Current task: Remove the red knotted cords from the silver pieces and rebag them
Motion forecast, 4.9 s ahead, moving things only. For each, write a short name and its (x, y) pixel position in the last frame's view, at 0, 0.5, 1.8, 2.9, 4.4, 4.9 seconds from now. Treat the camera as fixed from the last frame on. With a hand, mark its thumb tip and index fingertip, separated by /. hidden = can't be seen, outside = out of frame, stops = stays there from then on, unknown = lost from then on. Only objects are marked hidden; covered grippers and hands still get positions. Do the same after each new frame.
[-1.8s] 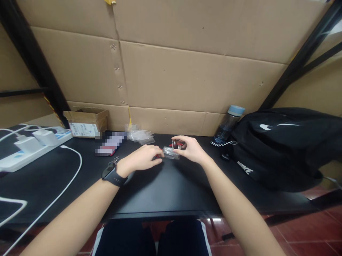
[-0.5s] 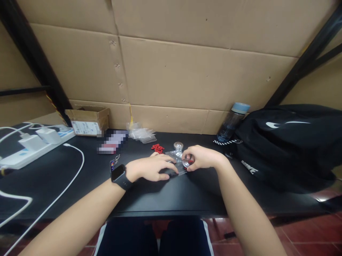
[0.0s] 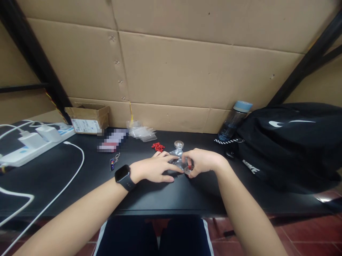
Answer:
silver disc with red cord: (188, 165) (183, 163) (175, 162) (175, 158) (173, 157) (177, 154)
left hand: (174, 181)/(184, 174) (170, 178)/(182, 175) (171, 177)/(177, 177) (174, 165)/(175, 150) (168, 160)/(173, 154) (170, 153)/(172, 147)
right hand: (191, 178)/(185, 166) (183, 174)/(183, 162) (178, 159)/(171, 150) (180, 165)/(174, 152) (177, 168)/(174, 161) (182, 155)/(177, 145)

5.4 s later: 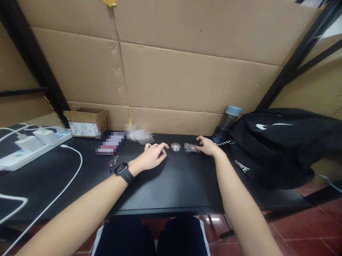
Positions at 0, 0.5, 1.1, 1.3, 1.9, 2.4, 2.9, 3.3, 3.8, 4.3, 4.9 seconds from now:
small clear plastic bag: (191, 148) (181, 142) (168, 134) stops
silver disc with red cord: (193, 148) (184, 143) (172, 137) (169, 135) stops
left hand: (165, 155)/(168, 151) (148, 140)/(149, 140) (151, 150)/(155, 150) (150, 151)/(154, 150) (152, 154)/(162, 154) (149, 152)/(156, 152) (149, 148)/(158, 147) (149, 147)/(158, 144) (152, 148)/(156, 145) (151, 149)/(154, 144) (153, 145)/(156, 139)

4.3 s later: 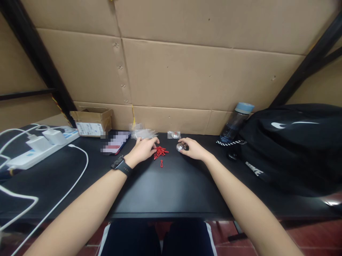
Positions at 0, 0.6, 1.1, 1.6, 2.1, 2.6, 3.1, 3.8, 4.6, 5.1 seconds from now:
round silver disc: (181, 146) (181, 146) (184, 144) (174, 141) (171, 143) (171, 143) (171, 144) (171, 142) stops
red knotted cord: hidden hidden (163, 144) (166, 141) (170, 142) stops
left hand: (155, 149)/(158, 144) (157, 145)/(161, 139) (163, 145)/(164, 142) (165, 141)/(165, 143) (169, 142)/(169, 143) (169, 143)/(169, 143) (169, 143)/(169, 144) (170, 144)/(170, 145) (168, 143)/(168, 139) (167, 143)/(169, 142)
right hand: (182, 151)/(178, 143) (182, 151)/(179, 142) (183, 150)/(180, 140) (175, 149)/(174, 136) (174, 152)/(174, 136) (174, 152)/(174, 136) (173, 153)/(173, 137) (173, 151)/(174, 136) stops

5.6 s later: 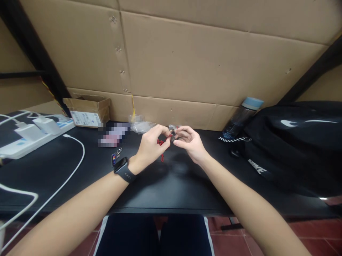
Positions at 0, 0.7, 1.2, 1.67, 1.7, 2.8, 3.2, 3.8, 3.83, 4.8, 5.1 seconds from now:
right hand: (175, 144)/(178, 131) (179, 140)/(181, 130) (178, 142)/(180, 131) (179, 140)/(180, 130) (178, 140)/(180, 130) (176, 141)/(175, 133) (176, 140)/(176, 133) (176, 141)/(175, 132) (176, 141)/(175, 132) (171, 145)/(173, 133) (173, 140)/(173, 136)

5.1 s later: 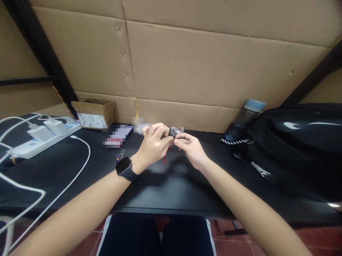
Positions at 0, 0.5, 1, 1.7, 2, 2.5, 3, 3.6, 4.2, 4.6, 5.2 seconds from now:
round silver disc: (174, 139) (173, 140) (173, 140) (174, 141) (176, 140) (174, 139) (173, 140) (176, 159) (177, 159) (180, 159) (186, 158)
red knotted cord: (174, 139) (172, 138) (173, 138) (172, 139) (173, 140) (175, 140) (176, 140) (179, 157) (179, 157) (183, 156) (189, 155)
left hand: (170, 140)/(172, 141) (170, 139)/(172, 139) (172, 137)/(172, 137) (173, 139)/(171, 139) (170, 131)/(172, 126) (174, 146)/(176, 135) (171, 146)/(174, 135) (174, 155)/(175, 151) (167, 147)/(168, 148) (165, 147)/(165, 148) (164, 159)/(166, 159)
right hand: (174, 142)/(175, 138) (172, 145)/(173, 138) (176, 140)/(174, 137) (178, 139)/(175, 141) (180, 138)/(178, 140) (178, 139)/(177, 141) (181, 137)/(179, 139) (179, 155)/(180, 157) (177, 157)/(178, 159) (183, 156)/(183, 159) (185, 146)/(184, 138)

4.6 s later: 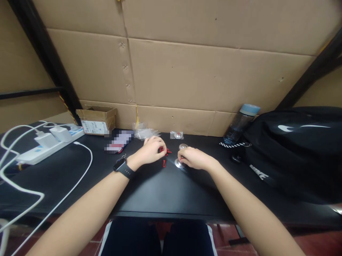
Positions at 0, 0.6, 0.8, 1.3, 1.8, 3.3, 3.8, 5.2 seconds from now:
round silver disc: (183, 147) (183, 147) (183, 147) (184, 146) (180, 144) (175, 142) stops
red knotted cord: (164, 164) (164, 164) (166, 165) (169, 153) (172, 148) (172, 145) (172, 144) hidden
left hand: (165, 151)/(165, 153) (163, 163)/(166, 163) (165, 165)/(165, 164) (168, 151)/(167, 154) (172, 148)/(170, 146) (171, 144)/(171, 145) (172, 142)/(171, 143) (173, 146)/(174, 142)
right hand: (182, 160)/(182, 163) (184, 150)/(183, 143) (184, 151)/(182, 142) (185, 150)/(183, 143) (181, 151)/(180, 140) (177, 147)/(178, 138) (176, 147)/(178, 138) (175, 146)/(175, 148)

